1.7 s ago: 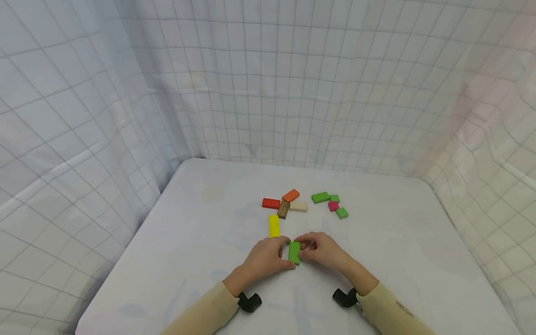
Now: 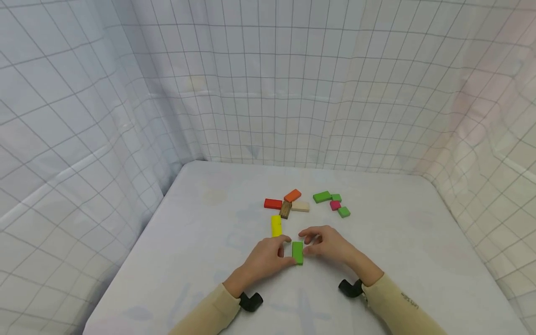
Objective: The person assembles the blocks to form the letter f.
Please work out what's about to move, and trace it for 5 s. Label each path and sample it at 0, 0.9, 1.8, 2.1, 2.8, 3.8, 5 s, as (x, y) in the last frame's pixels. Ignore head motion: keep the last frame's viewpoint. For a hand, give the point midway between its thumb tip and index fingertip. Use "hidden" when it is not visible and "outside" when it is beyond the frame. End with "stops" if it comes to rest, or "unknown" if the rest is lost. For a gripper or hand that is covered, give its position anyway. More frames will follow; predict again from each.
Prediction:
long yellow block: (276, 227) (276, 227) (276, 227) (277, 230) (279, 229) (290, 218) (299, 229)
left hand: (286, 252) (279, 263) (280, 266) (280, 265) (281, 265) (281, 262) (284, 256)
right hand: (292, 243) (271, 221) (265, 226) (265, 229) (268, 230) (280, 220) (289, 228)

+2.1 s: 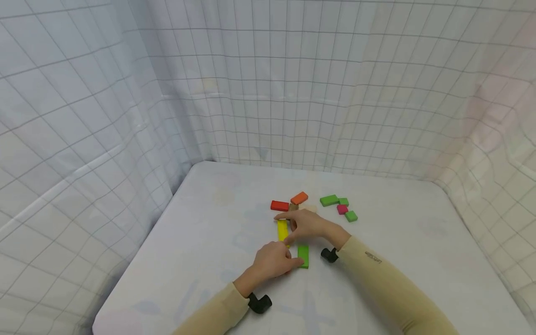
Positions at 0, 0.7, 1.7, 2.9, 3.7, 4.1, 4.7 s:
long yellow block: (283, 232) (285, 231) (297, 221) (305, 231) stops
left hand: (286, 267) (286, 267) (287, 264) (290, 258) (290, 259) (292, 257) (293, 254)
right hand: (271, 231) (274, 232) (286, 222) (295, 231) stops

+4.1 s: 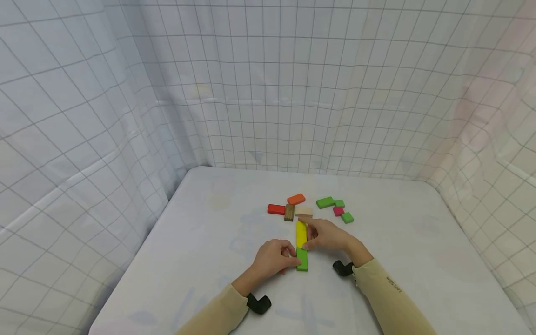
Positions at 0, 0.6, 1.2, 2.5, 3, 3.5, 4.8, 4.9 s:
left hand: (290, 260) (290, 257) (292, 256) (300, 256) stops
right hand: (291, 233) (291, 233) (292, 233) (301, 211) (301, 214) (302, 211) (301, 205) (300, 205)

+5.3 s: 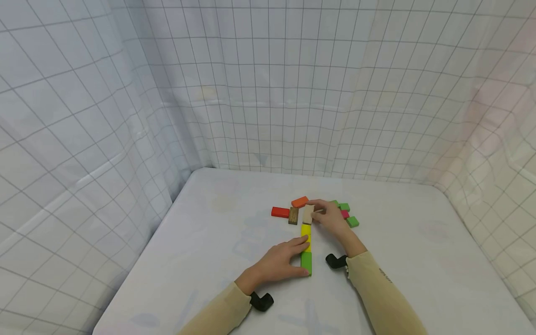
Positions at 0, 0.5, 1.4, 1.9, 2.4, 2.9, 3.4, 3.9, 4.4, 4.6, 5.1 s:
right hand: (301, 209) (299, 210) (297, 213) (296, 215) (297, 214) (297, 215) (298, 209) (287, 209) (283, 213) stops

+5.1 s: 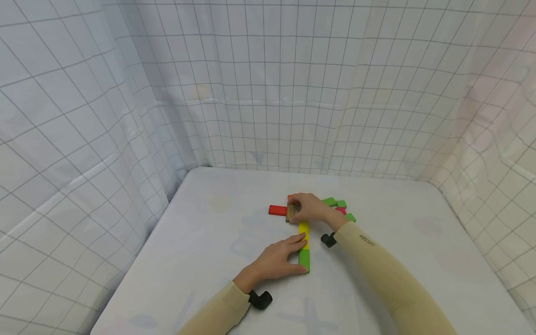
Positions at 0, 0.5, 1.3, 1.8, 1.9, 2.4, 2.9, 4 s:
dark brown wooden block: (291, 213) (291, 213) (293, 210) (301, 205) (302, 204) (313, 203) (317, 211) (317, 212)
right hand: (280, 212) (279, 208) (282, 203) (294, 198) (296, 197) (308, 199) (313, 206) (310, 213)

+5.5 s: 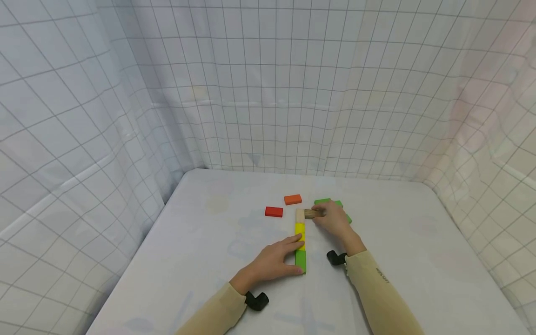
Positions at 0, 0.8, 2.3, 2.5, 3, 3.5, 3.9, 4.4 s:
left hand: (296, 256) (292, 247) (266, 209) (266, 210) (267, 210) (267, 211) (268, 213) (275, 214)

